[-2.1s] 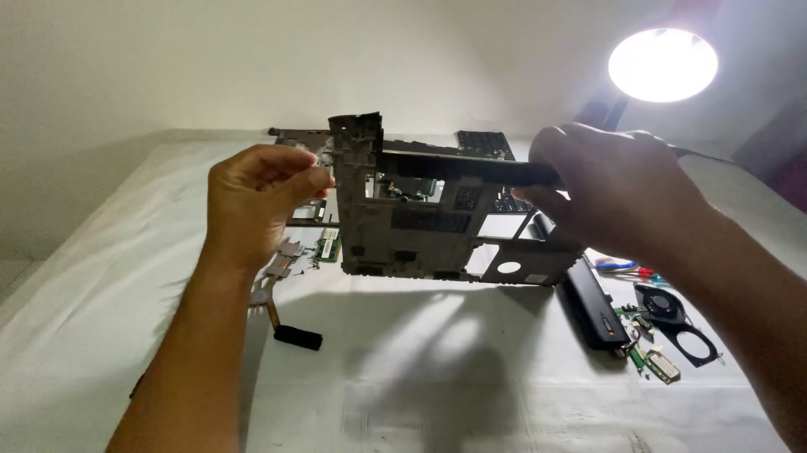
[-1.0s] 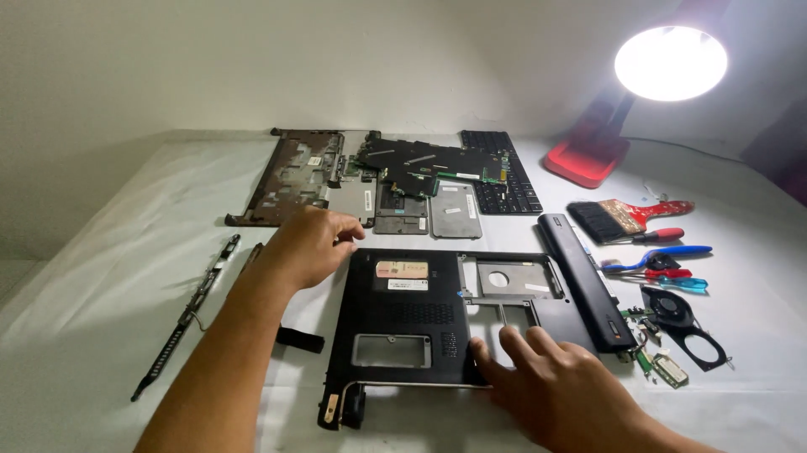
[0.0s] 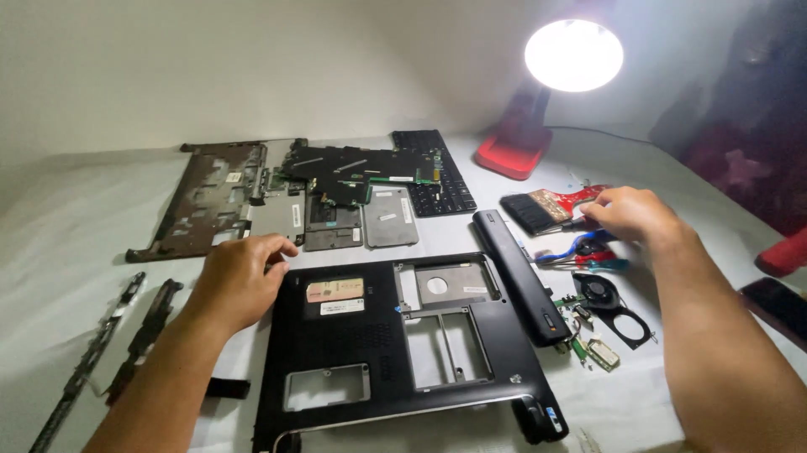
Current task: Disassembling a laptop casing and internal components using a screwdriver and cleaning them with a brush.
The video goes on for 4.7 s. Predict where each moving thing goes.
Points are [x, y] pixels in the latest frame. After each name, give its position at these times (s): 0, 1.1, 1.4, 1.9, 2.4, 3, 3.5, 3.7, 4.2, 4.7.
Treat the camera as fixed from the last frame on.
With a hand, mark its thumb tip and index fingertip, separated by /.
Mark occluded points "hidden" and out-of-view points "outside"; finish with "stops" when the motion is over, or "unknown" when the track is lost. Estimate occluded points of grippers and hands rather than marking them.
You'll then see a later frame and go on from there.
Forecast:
red-handled screwdriver: [580, 224] [530, 178] [386, 201] [324, 207] [314, 212] [297, 223] [303, 212] [308, 208] [306, 209] [292, 219]
left hand: [283, 267]/[296, 254] [291, 260]/[299, 247] [287, 260]/[296, 249] [276, 256]/[283, 243] [280, 255]/[283, 244] [281, 263]/[290, 248] [281, 269]/[283, 244] [282, 267]/[285, 241] [280, 264]/[282, 240] [285, 269]/[291, 251]
right hand: [581, 207]/[592, 222] [544, 177]/[553, 152] [398, 192]/[401, 165] [338, 203]/[345, 174] [333, 211]/[338, 177] [317, 219]/[308, 179] [314, 202]/[316, 162] [322, 197]/[324, 160] [323, 200]/[325, 162] [311, 213]/[307, 166]

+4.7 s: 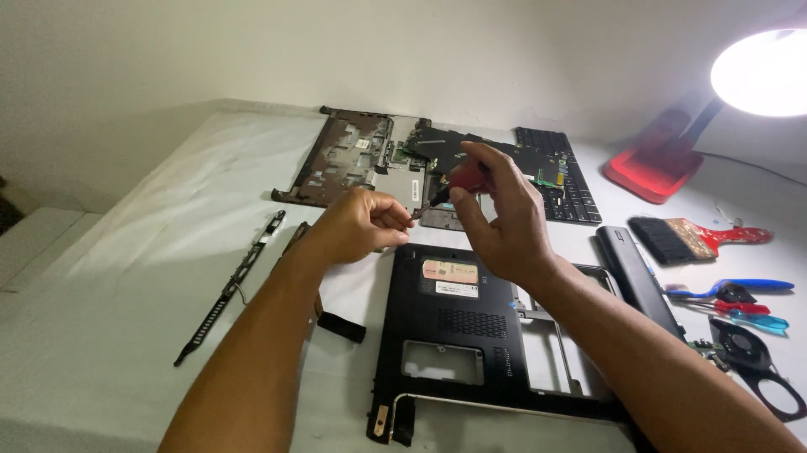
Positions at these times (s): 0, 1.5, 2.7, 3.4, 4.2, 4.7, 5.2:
red-handled screwdriver: [444, 195] [431, 207] [418, 205] [414, 208] [412, 205] [406, 204] [404, 207]
right hand: [456, 193]/[466, 147] [440, 204]/[444, 160] [417, 198]/[420, 157] [412, 203]/[414, 165] [407, 194]/[401, 163] [394, 191]/[392, 176] [386, 179]/[409, 186]

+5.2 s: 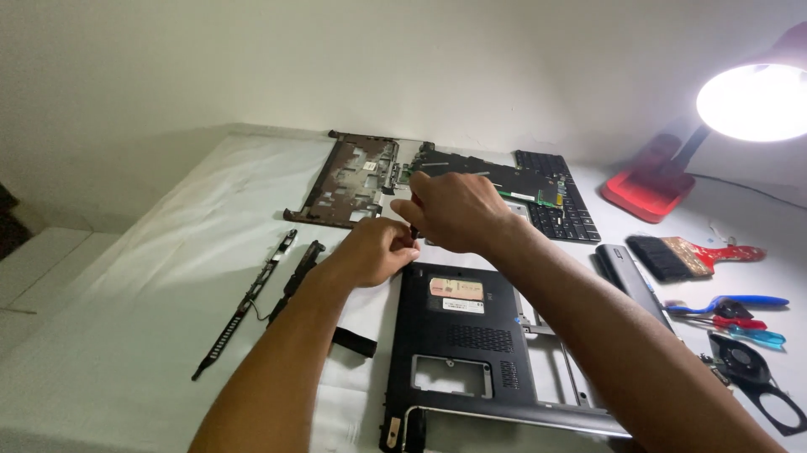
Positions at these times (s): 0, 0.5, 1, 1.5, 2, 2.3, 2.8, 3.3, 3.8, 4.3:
left hand: [416, 255]/[413, 250] [416, 255]/[411, 253] [416, 255]/[414, 250] [411, 256]/[415, 254] [412, 259]/[416, 255] [411, 258]/[412, 255] [416, 255]/[412, 250] [419, 248]/[413, 239] [415, 237]/[413, 226] [410, 237]/[416, 225]
right hand: [398, 201]/[419, 208] [399, 204]/[400, 203] [401, 208]/[402, 204] [410, 217]/[423, 213] [410, 218]/[410, 206] [404, 216]/[414, 199] [402, 215]/[397, 201] [403, 206]/[403, 200] [402, 205]/[400, 190] [402, 203]/[414, 209]

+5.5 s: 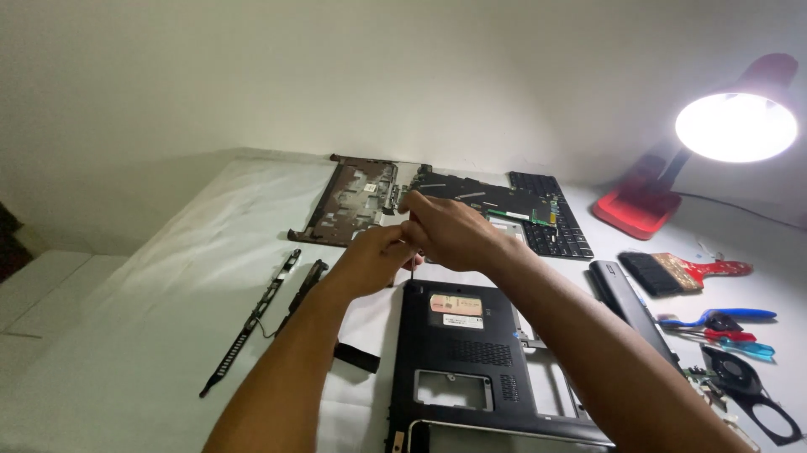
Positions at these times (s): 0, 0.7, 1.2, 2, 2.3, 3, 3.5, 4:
left hand: [412, 247]/[423, 251] [421, 259]/[419, 273] [409, 268]/[403, 274] [403, 280]/[406, 287] [414, 278]/[410, 286] [399, 279]/[405, 285] [396, 287]/[391, 301] [397, 286]/[385, 299]
right hand: [404, 222]/[405, 218] [398, 220]/[414, 217] [402, 227]/[403, 220] [409, 236]/[422, 228] [415, 228]/[433, 226] [403, 235]/[415, 234] [413, 239]/[414, 227] [407, 242]/[415, 231]

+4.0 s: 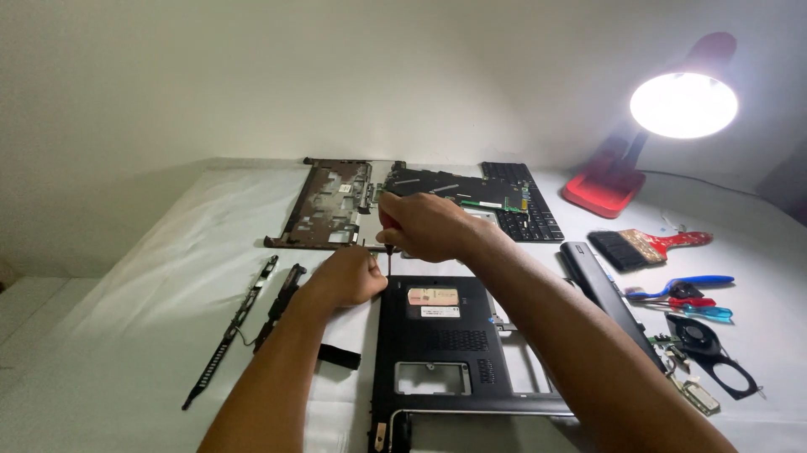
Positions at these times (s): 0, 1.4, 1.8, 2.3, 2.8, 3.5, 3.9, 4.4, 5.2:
red-handled screwdriver: [390, 239] [663, 268] [652, 249] [631, 242] [633, 238] [638, 234] [635, 234] [641, 231] [606, 257]
black rectangular cover panel with silver underside: [482, 220] [482, 220] [482, 220] [482, 220] [482, 220] [493, 227] [527, 217] [528, 245] [531, 274]
left hand: [377, 280]/[366, 294] [385, 280]/[385, 291] [390, 281]/[391, 285] [383, 273]/[384, 277] [434, 257]/[431, 268] [481, 248]/[480, 262] [495, 220]/[496, 226] [477, 243]/[476, 235] [482, 270]/[480, 254]
right hand: [379, 236]/[387, 225] [680, 273]/[671, 257] [664, 248]/[665, 222] [617, 246]/[623, 225] [627, 239]/[625, 233] [625, 234]/[631, 235] [625, 237]/[631, 239] [638, 232]/[622, 220] [598, 261]/[599, 254]

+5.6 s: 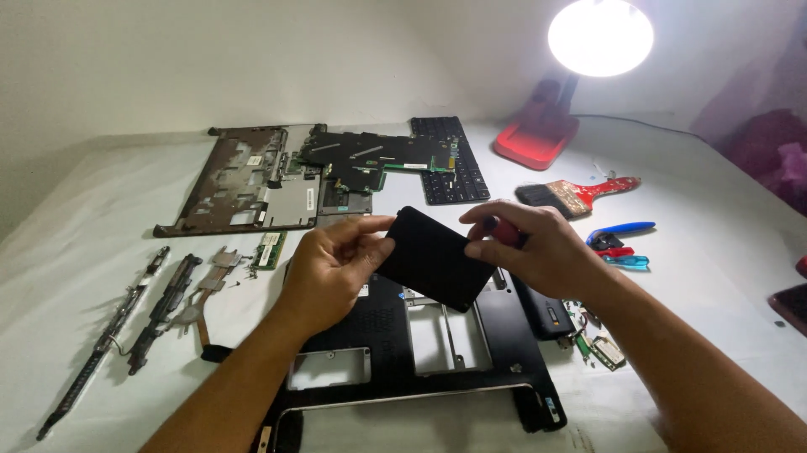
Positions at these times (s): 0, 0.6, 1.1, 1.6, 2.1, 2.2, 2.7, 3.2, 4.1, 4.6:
red-handled screwdriver: [507, 234] [526, 220] [527, 222] [510, 228] [478, 269] [478, 275] [491, 263] stops
black rectangular cover panel with silver underside: [435, 259] [457, 205] [437, 220] [412, 231] [418, 270] [419, 273] [437, 258] [443, 263] [440, 270] [440, 271]
left hand: [385, 246]/[394, 223] [421, 266]/[424, 259] [375, 237]/[390, 251] [346, 216]/[361, 223] [380, 240]/[392, 249] [381, 242]/[394, 248] [388, 241]/[387, 230] [398, 267]/[400, 244] [396, 281]/[402, 261] [400, 290]/[401, 261]
right hand: [472, 253]/[467, 224] [488, 223]/[504, 179] [501, 203]/[503, 169] [481, 238]/[479, 203] [461, 305]/[448, 230] [462, 310]/[448, 232] [483, 287]/[465, 221] [485, 294]/[467, 228] [481, 295]/[474, 251] [479, 287]/[472, 255]

